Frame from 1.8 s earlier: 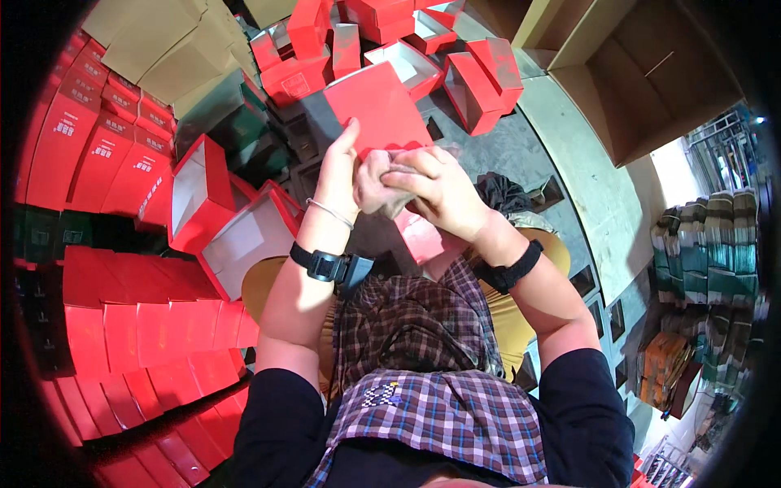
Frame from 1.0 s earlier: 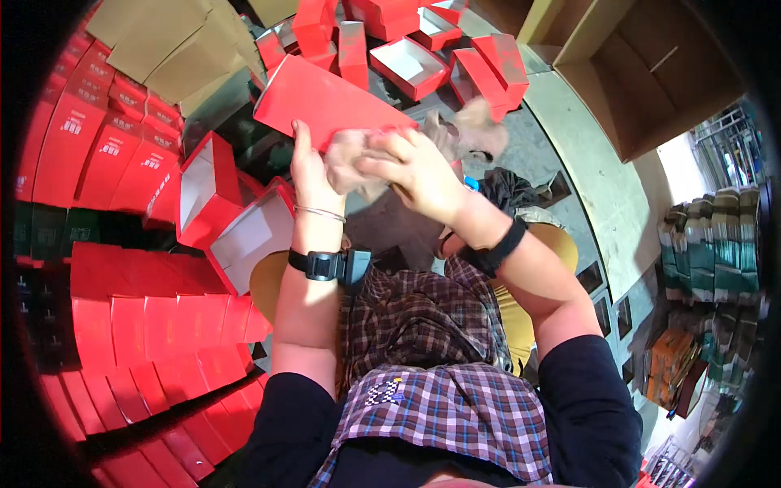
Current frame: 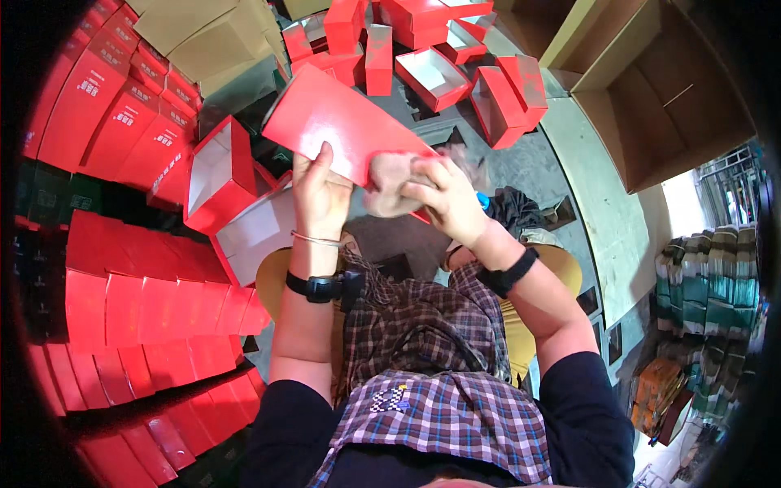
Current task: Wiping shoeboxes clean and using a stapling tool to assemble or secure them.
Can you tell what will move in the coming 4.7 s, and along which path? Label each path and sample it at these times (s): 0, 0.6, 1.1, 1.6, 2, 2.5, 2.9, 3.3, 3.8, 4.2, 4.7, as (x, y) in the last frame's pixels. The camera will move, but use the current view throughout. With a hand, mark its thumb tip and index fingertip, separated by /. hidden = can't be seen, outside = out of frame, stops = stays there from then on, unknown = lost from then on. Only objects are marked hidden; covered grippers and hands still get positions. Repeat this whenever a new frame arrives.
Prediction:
red shoebox with white interior: (342, 134) (324, 149) (424, 168) (388, 172) (385, 179) (424, 153) (351, 161) (359, 172) (359, 203) (366, 197) (374, 201)
beige cloth: (397, 183) (502, 165) (349, 202) (492, 166) (461, 146) (356, 175) (467, 158) (468, 140) (412, 135) (362, 151) (448, 153)
left hand: (327, 143)/(319, 118) (260, 152)/(265, 135) (387, 192)/(384, 184) (315, 179)/(329, 159) (286, 212)/(350, 159) (297, 191)/(323, 167) (250, 207)/(264, 181) (292, 252)/(314, 210) (306, 278)/(333, 238) (345, 265)/(355, 219) (311, 262)/(334, 230)
right hand: (425, 199)/(404, 187) (511, 171)/(511, 151) (380, 216)/(364, 195) (497, 167)/(501, 152) (459, 170)/(473, 144) (388, 214)/(379, 192) (466, 175)/(476, 155) (473, 157)/(480, 136) (433, 159)/(424, 128) (381, 202)/(366, 171) (454, 169)/(450, 147)

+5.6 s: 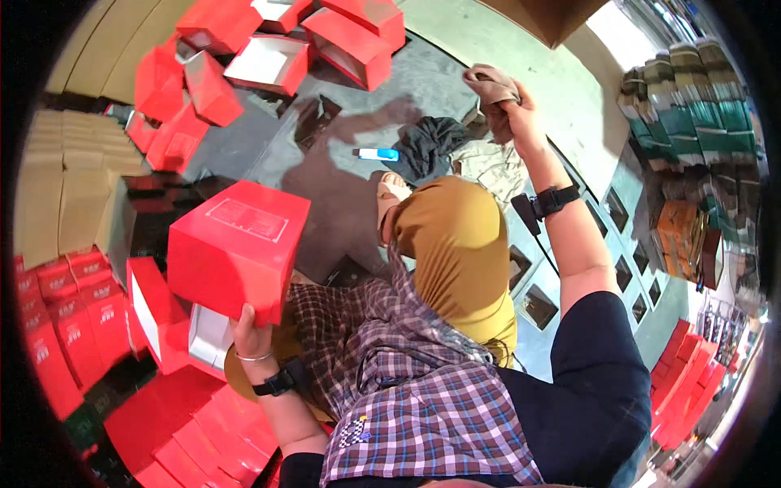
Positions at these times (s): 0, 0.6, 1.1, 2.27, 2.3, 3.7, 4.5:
red shoebox with white interior: (239, 246) (258, 219) (281, 239) (273, 218) (273, 215) (328, 220) (311, 273)
beige cloth: (492, 95) (501, 184) hidden (514, 176) (514, 176) hidden hidden
black cloth: (430, 146) (430, 146) (430, 146) (430, 146) (430, 146) (276, 128) (260, 224)
left hand: (245, 308)/(235, 279) (253, 298)/(248, 265) (293, 346)/(285, 310) (278, 282)/(268, 243) (279, 277)/(269, 239) (342, 272)/(335, 237) (234, 289)/(247, 248)
right hand: (498, 102)/(500, 79) (496, 160)/(506, 144) (379, 126)/(374, 111) (366, 182)/(358, 153) (402, 154)/(395, 132) (302, 124)/(288, 97) (283, 256)/(235, 231)

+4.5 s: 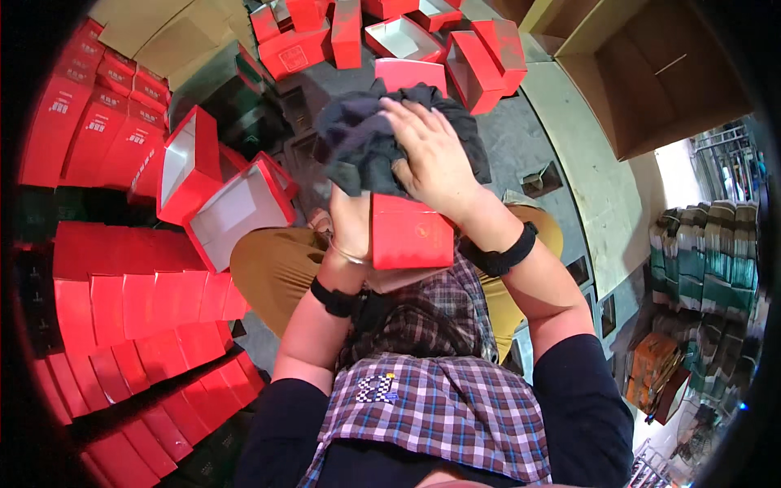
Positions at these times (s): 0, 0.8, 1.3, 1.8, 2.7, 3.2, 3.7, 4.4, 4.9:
red shoebox with white interior: (410, 195) (393, 204) (359, 125) (379, 183) (349, 168) (369, 161) (342, 161) (310, 138) (340, 138)
black cloth: (384, 140) (344, 137) (358, 180) (456, 172) (438, 176) hidden hidden (421, 213) (370, 76)
left hand: (333, 168)/(372, 145) (324, 140)/(350, 115) (335, 180)/(356, 147) (390, 235)/(396, 200) (363, 236)/(373, 229) (339, 253)/(347, 241) (302, 206)/(302, 180) (288, 166)/(269, 156) (322, 171)/(293, 146)
right hand: (403, 167)/(389, 122) (390, 163)/(360, 122) (423, 197)/(401, 161) (471, 184)/(463, 141) (445, 148)/(460, 129) (433, 175)/(430, 165) (405, 183)/(401, 163) (436, 231)/(437, 224) (375, 104)/(377, 93)

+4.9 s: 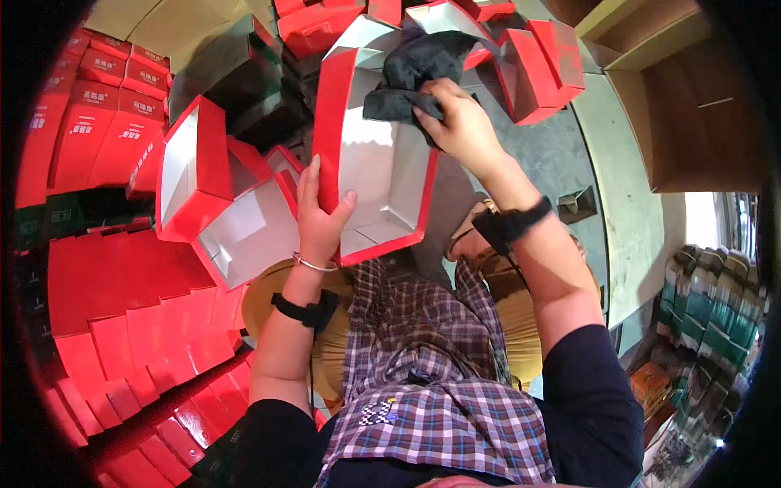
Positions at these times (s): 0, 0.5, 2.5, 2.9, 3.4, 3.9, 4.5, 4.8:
red shoebox with white interior: (376, 152) (429, 150) (458, 140) (449, 161) (439, 174) (435, 165) (429, 167) (437, 157)
black cloth: (417, 76) (421, 177) (476, 160) (445, 153) (473, 125) (476, 137) (471, 122) (405, 172)
left hand: (351, 193)/(317, 158) (371, 219)/(336, 140) (416, 168)/(403, 165) (399, 201)/(393, 198) (393, 209)/(387, 204) (380, 200)/(375, 194) (384, 208)/(379, 205) (391, 206)/(387, 202)
right hand: (424, 119)/(427, 104) (404, 239)/(391, 216) (470, 174)/(473, 164) (417, 164)/(419, 160) (456, 139)/(459, 129) (480, 166)/(480, 161) (459, 141)/(463, 132) (387, 194)/(383, 188)

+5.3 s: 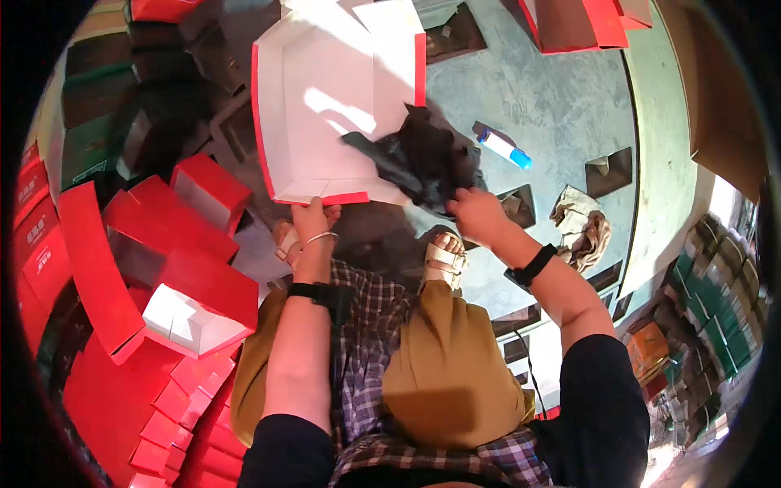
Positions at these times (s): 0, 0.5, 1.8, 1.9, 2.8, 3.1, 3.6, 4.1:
red shoebox with white interior: (339, 104) (268, 117) (116, 391) (114, 394) hidden (114, 354) (208, 309) (311, 401)
black cloth: (425, 159) (401, 148) (386, 140) (386, 140) (386, 140) (386, 140) (386, 140) hidden
blue and white stapler: (504, 149) (504, 149) (504, 149) (504, 149) (504, 149) (504, 149) (489, 163) (613, 368)
left hand: (319, 196)/(315, 194) (259, 209)/(256, 204) (170, 411)/(163, 400) (170, 414)/(157, 398) (157, 484)/(151, 476) (249, 445)/(233, 428) (278, 487)/(258, 461) (316, 477)/(301, 452)
right hand: (459, 217)/(455, 209) (499, 152)/(509, 132) (588, 407)/(593, 402) (616, 383)/(627, 373) (250, 445)/(230, 448) (471, 292)/(471, 267) (494, 175)/(500, 162) (607, 377)/(631, 315)

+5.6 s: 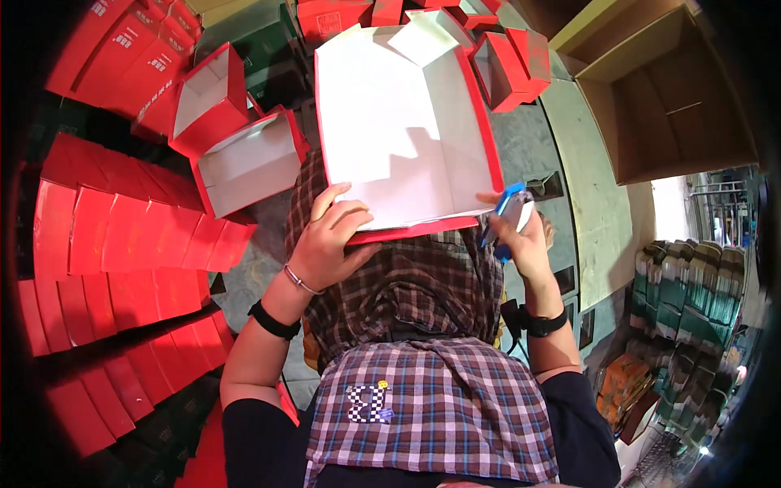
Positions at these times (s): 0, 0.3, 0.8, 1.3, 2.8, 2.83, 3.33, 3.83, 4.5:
red shoebox with white interior: (403, 132) (399, 134) (392, 135) (388, 133) (385, 121) (383, 121) (375, 123) (375, 120) (397, 149)
blue and white stapler: (509, 220) (497, 231) (500, 223) (502, 220) (455, 218) (456, 218) (501, 177) (450, 178) (529, 178)
left hand: (372, 247)/(369, 224) (382, 257)/(382, 229) (413, 263)/(415, 236) (412, 242)/(413, 231) (385, 225)/(385, 210) (386, 225)/(385, 211) (408, 211)/(399, 214) (415, 209)/(407, 211) (375, 250)/(375, 248)
right hand: (492, 216)/(493, 198) (484, 248)/(464, 213) (497, 222)/(469, 206) (496, 221)/(464, 206) (455, 235)/(453, 183) (457, 235)/(454, 184) (508, 158)/(526, 124) (442, 173)/(456, 138) (555, 160)/(531, 135)

